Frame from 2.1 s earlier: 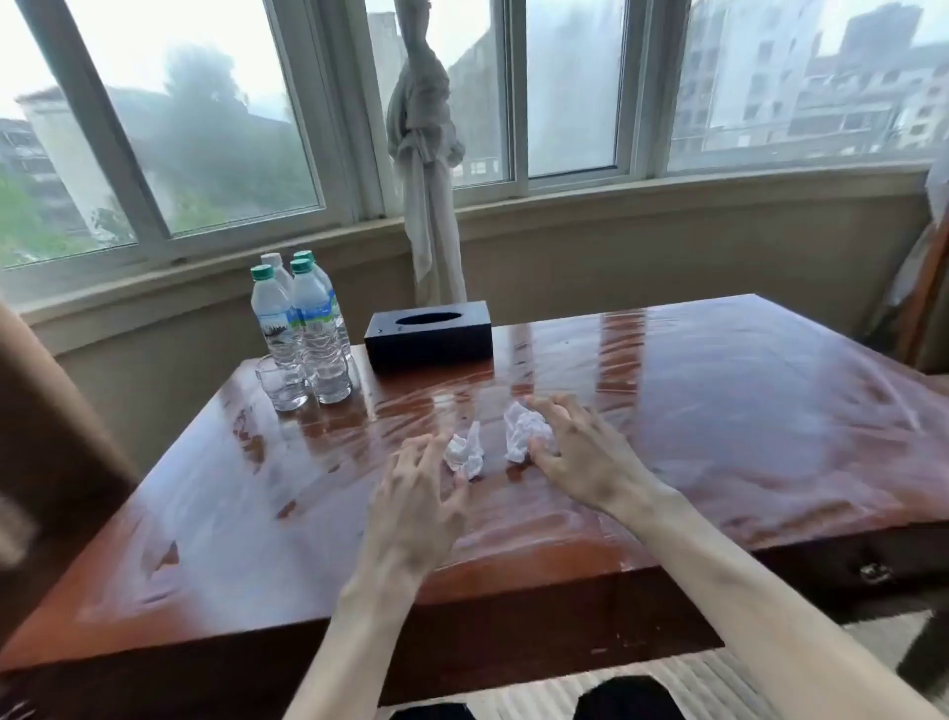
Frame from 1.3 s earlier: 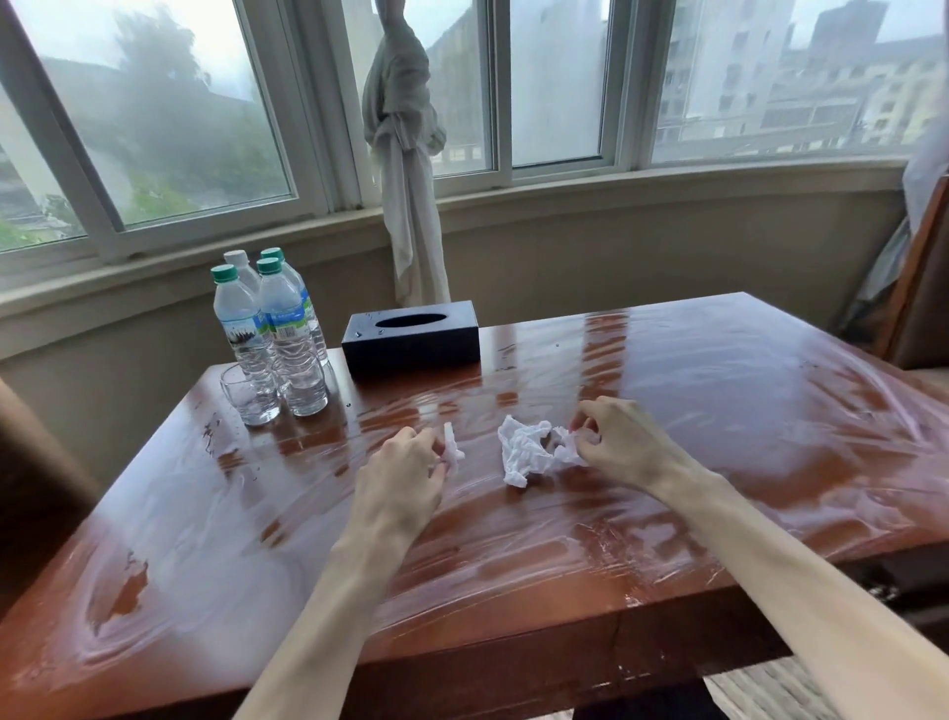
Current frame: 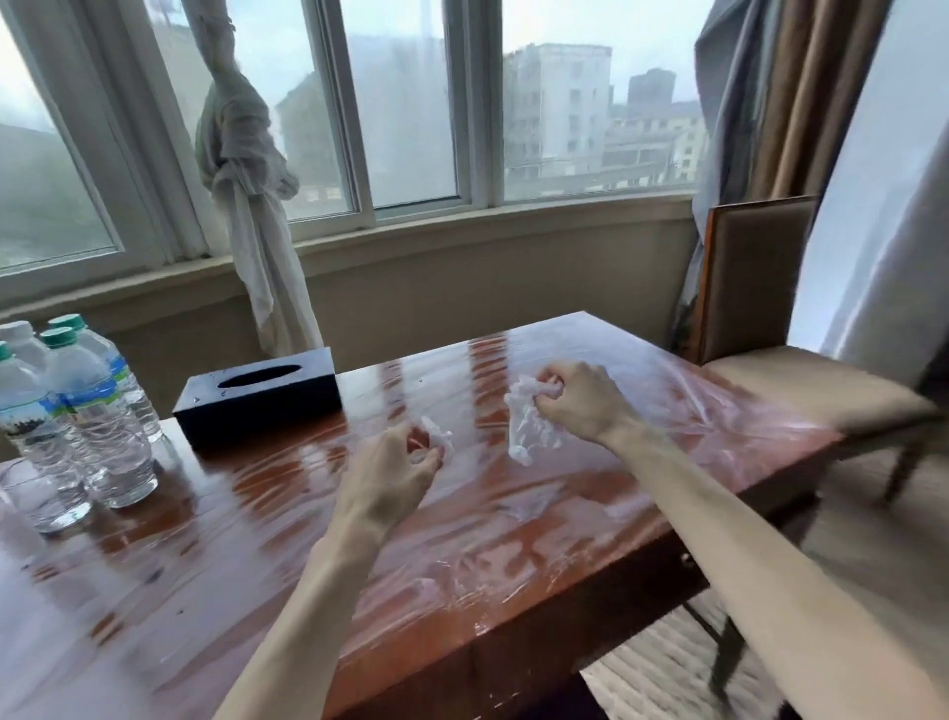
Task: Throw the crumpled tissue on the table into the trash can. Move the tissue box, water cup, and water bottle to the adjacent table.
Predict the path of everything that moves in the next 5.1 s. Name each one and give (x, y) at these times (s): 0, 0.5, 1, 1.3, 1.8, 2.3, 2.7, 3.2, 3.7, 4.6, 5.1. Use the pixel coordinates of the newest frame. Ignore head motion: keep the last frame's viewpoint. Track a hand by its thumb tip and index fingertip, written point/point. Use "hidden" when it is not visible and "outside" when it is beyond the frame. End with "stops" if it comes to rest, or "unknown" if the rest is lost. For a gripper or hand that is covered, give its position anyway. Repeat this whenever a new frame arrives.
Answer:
small crumpled white tissue: (436, 438) (883, 618) outside outside hidden hidden hidden hidden hidden hidden hidden
large crumpled white tissue: (529, 417) outside outside outside hidden hidden hidden hidden hidden hidden hidden
black tissue box: (259, 396) (259, 396) (259, 396) (259, 396) (259, 396) (259, 396) (259, 396) (287, 398) (297, 390) outside outside
left hand: (443, 444)/(440, 448) (941, 626)/(916, 640) outside (841, 713)/(838, 694) (747, 622)/(748, 587) (237, 479)/(243, 460) (246, 400)/(235, 377) (260, 403)/(257, 381) (272, 404)/(268, 373) outside outside
right hand: (545, 403)/(538, 398) outside outside outside (783, 591)/(749, 552) (313, 442)/(294, 424) (275, 390)/(271, 369) (268, 407)/(280, 384) (277, 410)/(294, 380) outside outside

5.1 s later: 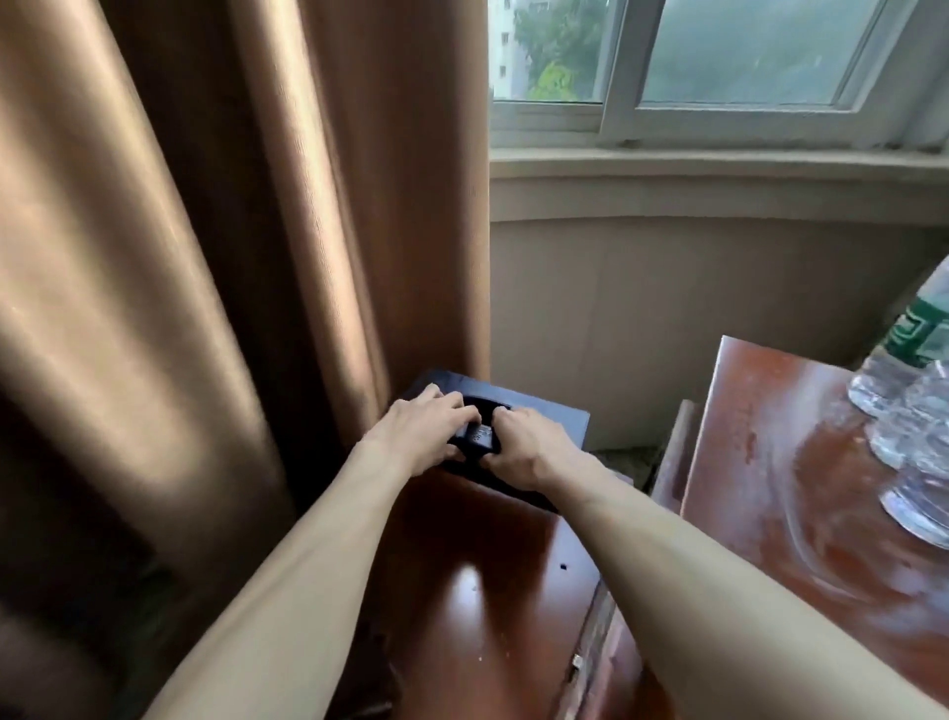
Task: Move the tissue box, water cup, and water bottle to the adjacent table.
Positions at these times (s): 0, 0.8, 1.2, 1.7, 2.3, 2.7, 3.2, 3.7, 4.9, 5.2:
black tissue box: (492, 436) (492, 460) (490, 439) (504, 447) stops
clear drinking glass: (922, 497) (922, 497) (922, 497) (922, 497) (922, 497) outside (531, 455) (414, 473) (414, 464) (414, 464)
clear drinking glass: outside outside outside outside outside outside (615, 464) (442, 501) (461, 478) (461, 478)
left hand: (464, 451)/(474, 415) (456, 469)/(458, 430) (454, 452)/(455, 419) (512, 405)/(502, 381) outside outside (576, 501)/(543, 402) (424, 484)/(412, 440) (733, 441)/(697, 349) outside
right hand: (486, 449)/(498, 437) (497, 482)/(515, 462) (497, 462)/(516, 442) (545, 418)/(537, 376) outside outside (600, 494)/(630, 420) (424, 499)/(453, 462) (748, 453)/(756, 375) outside

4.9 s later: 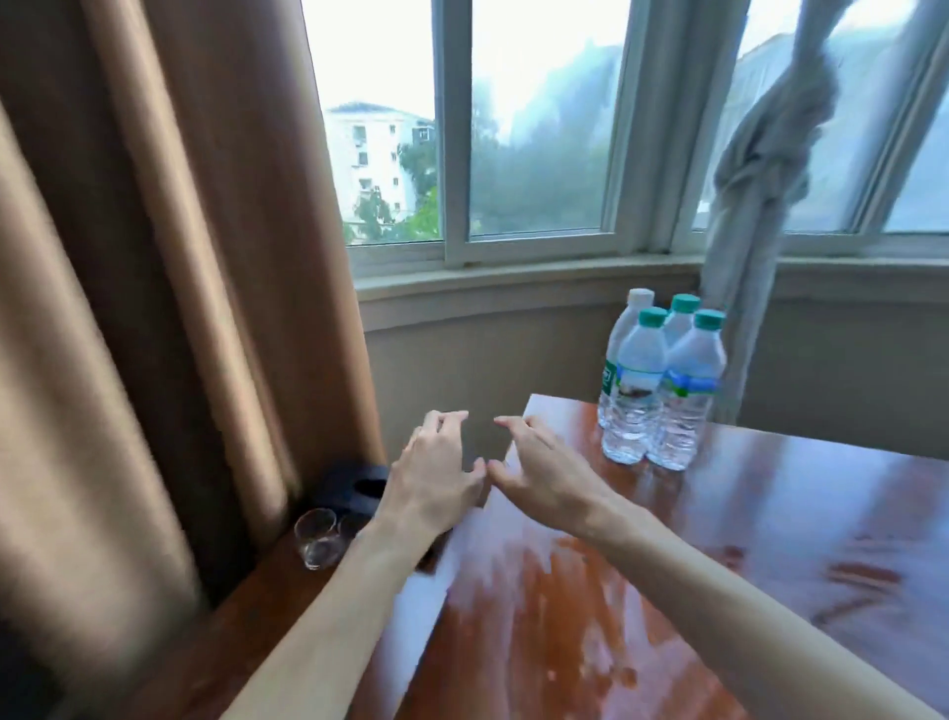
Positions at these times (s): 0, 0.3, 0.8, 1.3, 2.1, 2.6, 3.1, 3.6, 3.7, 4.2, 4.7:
green-capped water bottle with picture label: (636, 387) (636, 387) (636, 382) (369, 430) (277, 542) (284, 538) stops
green-capped water bottle with blue label: (688, 390) (688, 390) (690, 390) (429, 417) (323, 539) (315, 550) stops
white-capped water bottle with green label: (620, 353) (620, 353) (620, 353) (620, 353) (620, 353) (620, 353) (620, 353) (629, 350) (631, 351) (552, 342) (237, 510)
green-capped water bottle with blue label: (678, 324) (678, 324) (678, 324) (678, 324) (678, 324) (678, 324) (678, 324) (671, 354) (672, 356) (602, 355) (314, 494)
left hand: (483, 455)/(465, 408) (655, 438)/(604, 392) (670, 419)/(629, 400) (411, 477)/(361, 459) (293, 575)/(270, 554) (299, 575)/(285, 546) (636, 442)/(606, 405) (648, 391)/(603, 340) (647, 391)/(609, 343) (594, 396)/(532, 327) (300, 553)/(221, 514)
right hand: (490, 460)/(500, 418) (716, 459)/(733, 434) (664, 435)/(680, 423) (404, 485)/(425, 465) (293, 582)/(325, 570) (327, 554)/(351, 518) (703, 446)/(720, 436) (649, 399)/(665, 390) (647, 396)/(668, 386) (572, 406)/(607, 389) (283, 565)/(329, 521)

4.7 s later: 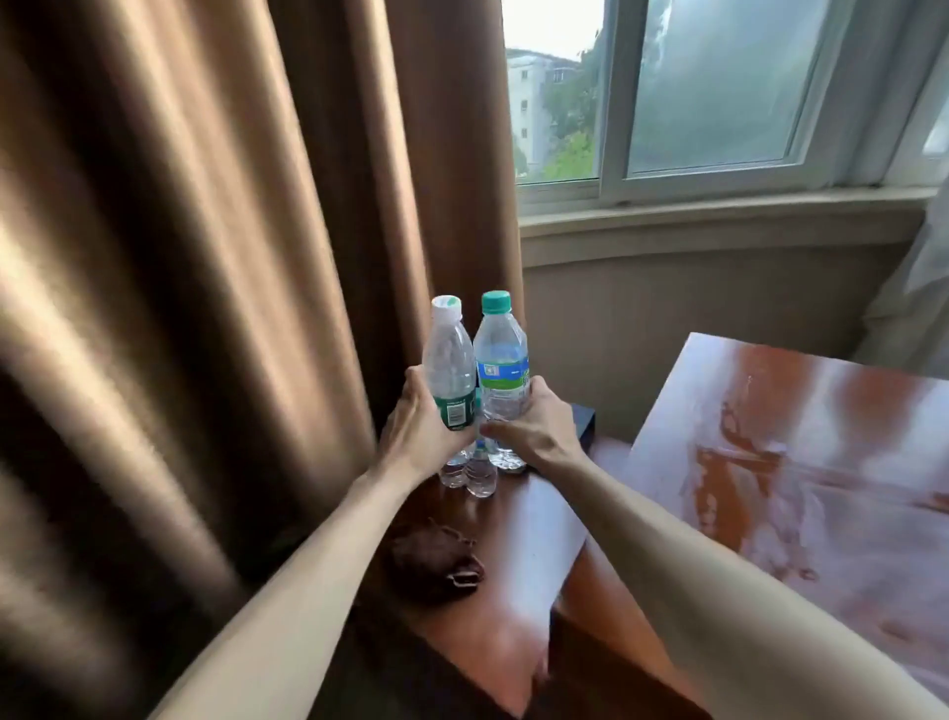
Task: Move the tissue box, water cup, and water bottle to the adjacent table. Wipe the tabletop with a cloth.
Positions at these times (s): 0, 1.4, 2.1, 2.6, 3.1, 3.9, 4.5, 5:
white-capped water bottle with green label: (451, 379) (417, 453) stops
green-capped water bottle with blue label: (503, 379) (451, 466) stops
dark brown cloth: (433, 561) (423, 551) (412, 586) (634, 588) (645, 564) (615, 581) (660, 411) (697, 374)
left hand: (494, 420)/(436, 382) (354, 566)/(364, 550) (344, 535)/(348, 514) (568, 569)/(577, 558) (570, 551)/(588, 533) (532, 505)/(549, 499) (628, 410)/(622, 428) (656, 428)/(646, 428)
right hand: (480, 428)/(512, 404) (388, 577)/(405, 535) (352, 580)/(375, 560) (635, 668)/(659, 629) (604, 584)/(607, 551) (579, 620)/(580, 582) (629, 406)/(650, 402) (667, 359)/(675, 355)

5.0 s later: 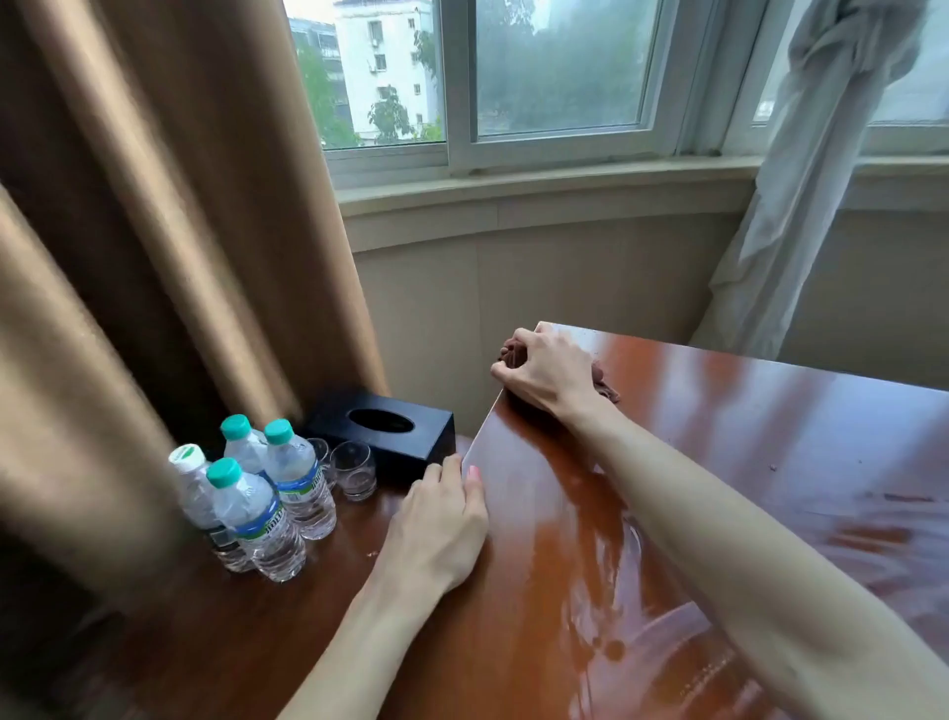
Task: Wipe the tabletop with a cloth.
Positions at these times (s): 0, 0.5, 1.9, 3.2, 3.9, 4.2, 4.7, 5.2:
dark brown cloth: (543, 371) (530, 419) (543, 369) outside outside (513, 679) outside (470, 634)
left hand: (473, 464)/(471, 457) (482, 422)/(476, 399) (468, 421)/(471, 393) (263, 664)/(296, 596) (392, 667)/(418, 603) (386, 665)/(419, 604) (254, 625)/(301, 564) (323, 673)/(365, 589)
right hand: (501, 364)/(513, 356) (498, 414)/(498, 398) (503, 359)/(516, 356) outside/(357, 683) outside (440, 658)/(475, 622) outside (418, 640)/(434, 592)

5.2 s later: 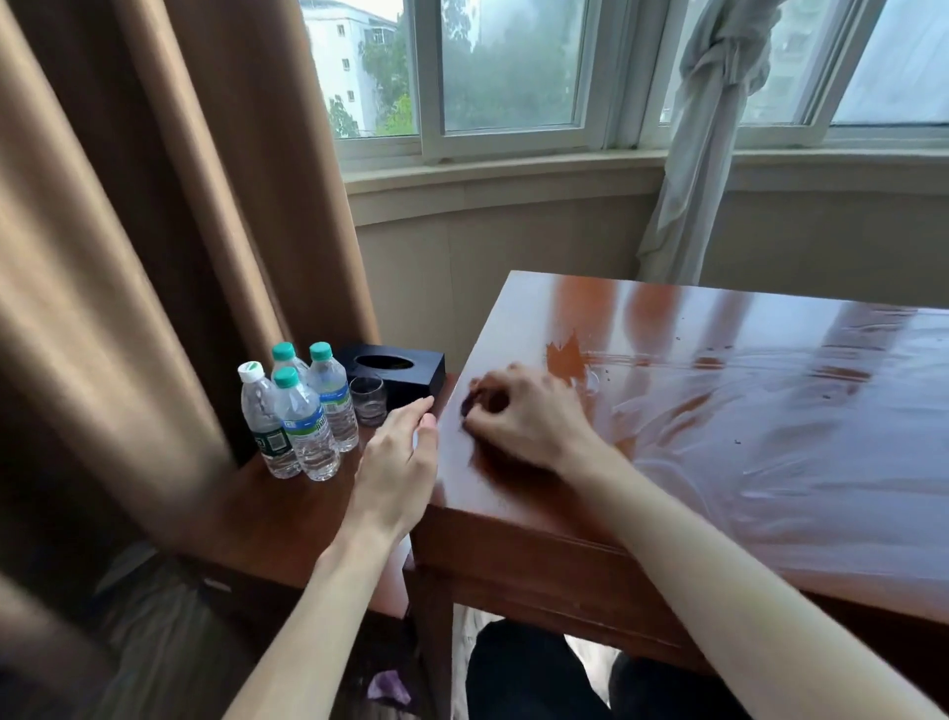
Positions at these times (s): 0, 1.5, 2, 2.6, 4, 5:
dark brown cloth: (501, 408) (539, 331) (566, 276) (552, 345) (565, 280) (562, 279)
left hand: (425, 416)/(432, 395) (503, 321)/(506, 308) (515, 323)/(503, 303) (518, 321)/(505, 327) (514, 323)/(508, 313) (517, 317)/(509, 300)
right hand: (472, 411)/(475, 394) (516, 338)/(522, 334) (545, 268)/(550, 268) (543, 348)/(541, 343) (543, 272)/(550, 273) (541, 275)/(547, 275)

